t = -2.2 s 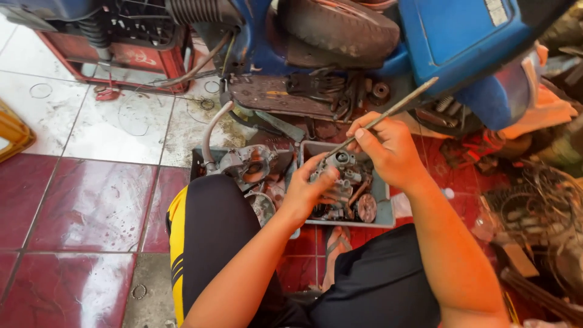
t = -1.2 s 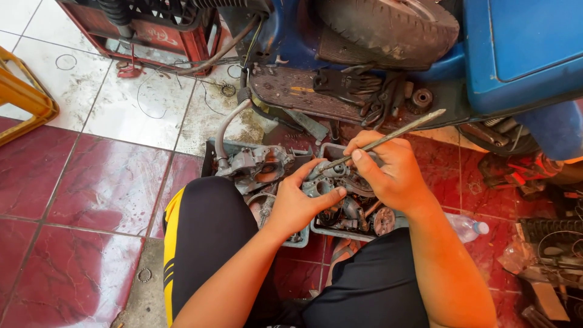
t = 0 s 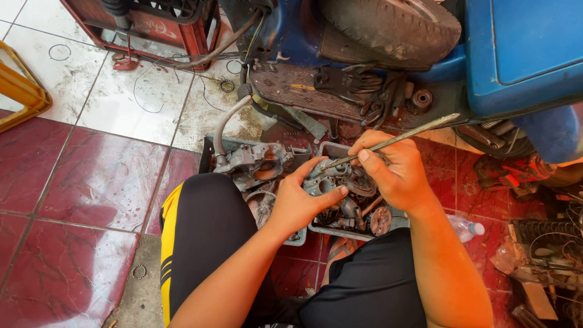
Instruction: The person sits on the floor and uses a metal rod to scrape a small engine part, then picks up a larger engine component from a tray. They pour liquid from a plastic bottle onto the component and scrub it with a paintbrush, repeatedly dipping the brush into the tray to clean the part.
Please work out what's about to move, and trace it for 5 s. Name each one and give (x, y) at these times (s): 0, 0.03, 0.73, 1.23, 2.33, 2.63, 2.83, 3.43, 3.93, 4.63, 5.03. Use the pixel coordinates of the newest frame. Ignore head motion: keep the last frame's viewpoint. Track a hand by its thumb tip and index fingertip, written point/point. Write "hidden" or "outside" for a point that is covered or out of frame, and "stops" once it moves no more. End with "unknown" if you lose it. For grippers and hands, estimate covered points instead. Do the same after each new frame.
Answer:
long thin metal rod: (390, 142) (390, 142) (397, 154) (396, 162) (389, 165) (399, 178) (404, 175) (409, 170) (403, 170) stops
grey metal carburetor body: (326, 179) (326, 180) (329, 185) (337, 202) (329, 195) (335, 215) (336, 203) (335, 190) stops
left hand: (347, 190)/(328, 158) (347, 190)/(328, 158) (351, 199)/(330, 165) (351, 212)/(337, 183) (342, 205)/(325, 178) (342, 226)/(340, 194) (352, 216)/(340, 180) (353, 203)/(338, 168) (352, 203)/(337, 168) (348, 201)/(333, 165) (348, 201)/(333, 165)
right hand: (362, 147)/(351, 157) (362, 148)/(351, 157) (445, 121)/(421, 158) (426, 131)/(425, 159) (451, 121)/(436, 160) (468, 132)/(452, 167) (476, 139)/(456, 174) (488, 139)/(460, 174) (480, 138)/(456, 175) (491, 136)/(463, 172) (487, 136)/(457, 173)

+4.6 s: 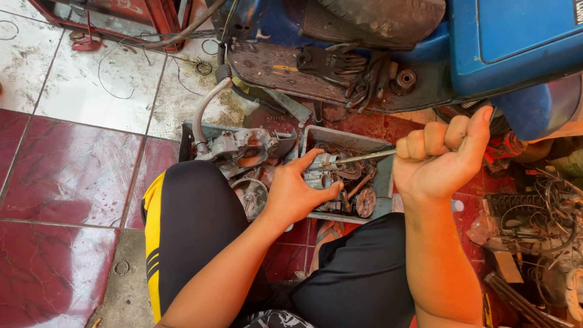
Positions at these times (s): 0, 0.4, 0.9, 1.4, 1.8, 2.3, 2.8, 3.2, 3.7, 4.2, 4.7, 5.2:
long thin metal rod: (399, 150) (396, 151) (390, 157) (400, 158) (396, 162) (401, 157) (398, 157) (394, 156) (385, 161) (400, 169) (457, 181) (437, 200)
grey metal carburetor body: (322, 173) (322, 174) (323, 185) (331, 203) (327, 185) (326, 179) (326, 181) (325, 181) (322, 201) (334, 229) (340, 189) (336, 181)
left hand: (338, 186)/(321, 149) (338, 186)/(322, 149) (336, 201)/(320, 172) (345, 211)/(338, 182) (342, 200)/(325, 162) (341, 195)/(323, 158) (342, 197)/(323, 158) (341, 196)/(320, 158) (336, 212)/(326, 185) (337, 239)/(341, 234) (353, 207)/(349, 161) (356, 208)/(343, 152)
right hand: (485, 115)/(454, 152) (480, 115)/(449, 154) (471, 117)/(445, 150) (469, 111)/(451, 148) (477, 126)/(447, 162) (488, 123)/(461, 159) (483, 119)/(456, 158) (480, 120)/(447, 156) (452, 117)/(436, 151) (459, 114)/(446, 147) (576, 172)/(531, 191) (557, 196)/(508, 218)

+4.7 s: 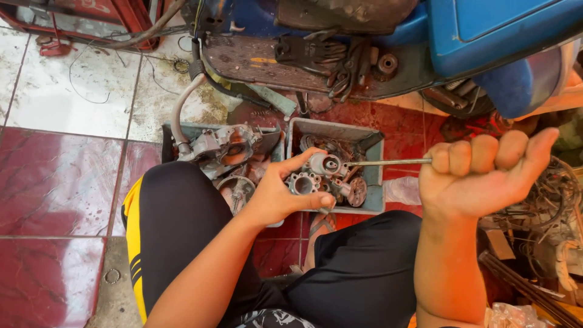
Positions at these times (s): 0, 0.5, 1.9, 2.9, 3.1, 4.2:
long thin metal rod: (430, 161) (411, 182) (386, 175) (420, 170) (404, 175) (352, 190)
grey metal carburetor body: (315, 178) (310, 170) (315, 186) (300, 159) (296, 159) (271, 158)
left hand: (327, 195)/(324, 149) (331, 197)/(315, 140) (330, 214)/(324, 164) (282, 141)/(318, 145) (278, 139)/(316, 148) (245, 149)/(289, 137)
right hand: (545, 142)/(502, 165) (527, 168)/(480, 195) (462, 132)/(446, 171) (530, 149)/(484, 172) (503, 161)/(465, 182) (361, 200)/(353, 187)

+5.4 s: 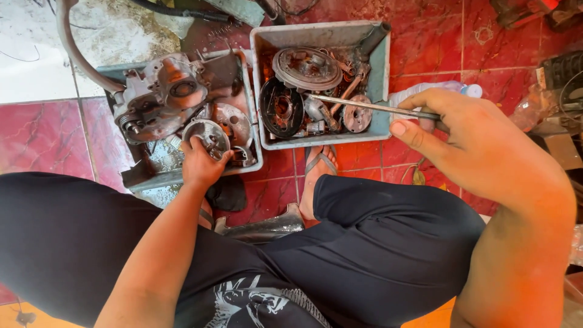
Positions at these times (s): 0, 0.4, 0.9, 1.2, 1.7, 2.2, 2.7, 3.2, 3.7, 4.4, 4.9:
long thin metal rod: (392, 109) (378, 116) (312, 113) (293, 122) (291, 121) (295, 122) (300, 123) (261, 115) (286, 99) (310, 125) (300, 131)
grey metal carburetor body: (193, 150) (178, 149) (163, 152) (153, 156) stops
small metal carburetor float bowl: (240, 157) (240, 157) (240, 157) (240, 157) (245, 153) (250, 150) (234, 140) (200, 146) (216, 133) (226, 157) (231, 168)
left hand: (231, 151)/(200, 144) (211, 138)/(170, 139) (177, 150)/(154, 159) (163, 161)/(147, 158) (236, 176)/(236, 151) (252, 164)/(254, 158) (224, 138)/(221, 135) (143, 127)/(183, 122) (212, 135)/(207, 109) (226, 161)/(192, 142) (211, 163)/(202, 150)
right hand: (399, 126)/(401, 124) (385, 133)/(388, 114) (323, 128)/(325, 104) (299, 134)/(307, 111) (303, 132)/(303, 110) (305, 134)/(306, 111) (307, 136)/(314, 113) (273, 122)/(276, 116) (311, 100)/(304, 97) (311, 118)/(318, 130) (316, 116)/(307, 134)

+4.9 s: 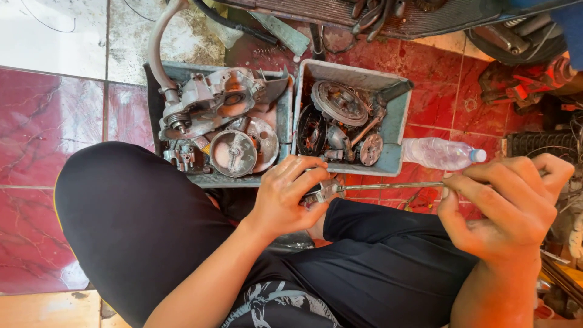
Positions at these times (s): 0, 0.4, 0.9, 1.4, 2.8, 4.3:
long thin metal rod: (439, 184) (439, 180) (497, 111) (418, 130) (445, 155) (408, 124)
small metal carburetor float bowl: (323, 192) (325, 192) (328, 190) (331, 196) (337, 206) (273, 151)
left hand: (327, 189)/(327, 178) (324, 195)/(330, 180) (339, 196)/(337, 178) (335, 205)/(340, 185) (341, 217)/(352, 187) (288, 158)/(281, 150)
right hand: (459, 177)/(447, 188) (466, 170)/(427, 183) (470, 159)/(456, 155) (390, 163)/(379, 164) (476, 133)/(443, 172) (400, 128)/(398, 125)

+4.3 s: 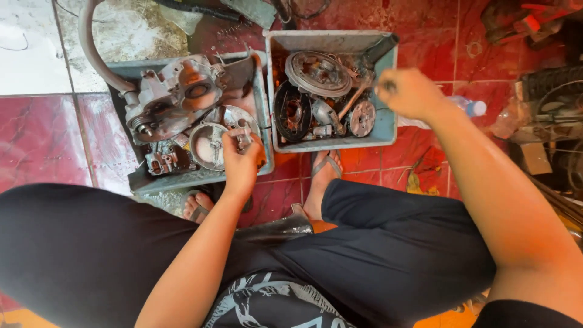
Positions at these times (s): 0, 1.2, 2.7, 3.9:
long thin metal rod: (387, 86) (367, 111) (371, 107) (367, 92)
small metal carburetor float bowl: (241, 138) (282, 159) (285, 155) (279, 153)
left hand: (256, 144)/(248, 136) (288, 169)/(282, 153) (287, 165)/(283, 148) (286, 164)/(279, 147)
right hand: (378, 92)/(377, 88) (370, 115)/(371, 117) (372, 109)/(371, 112) (367, 90)/(369, 110)

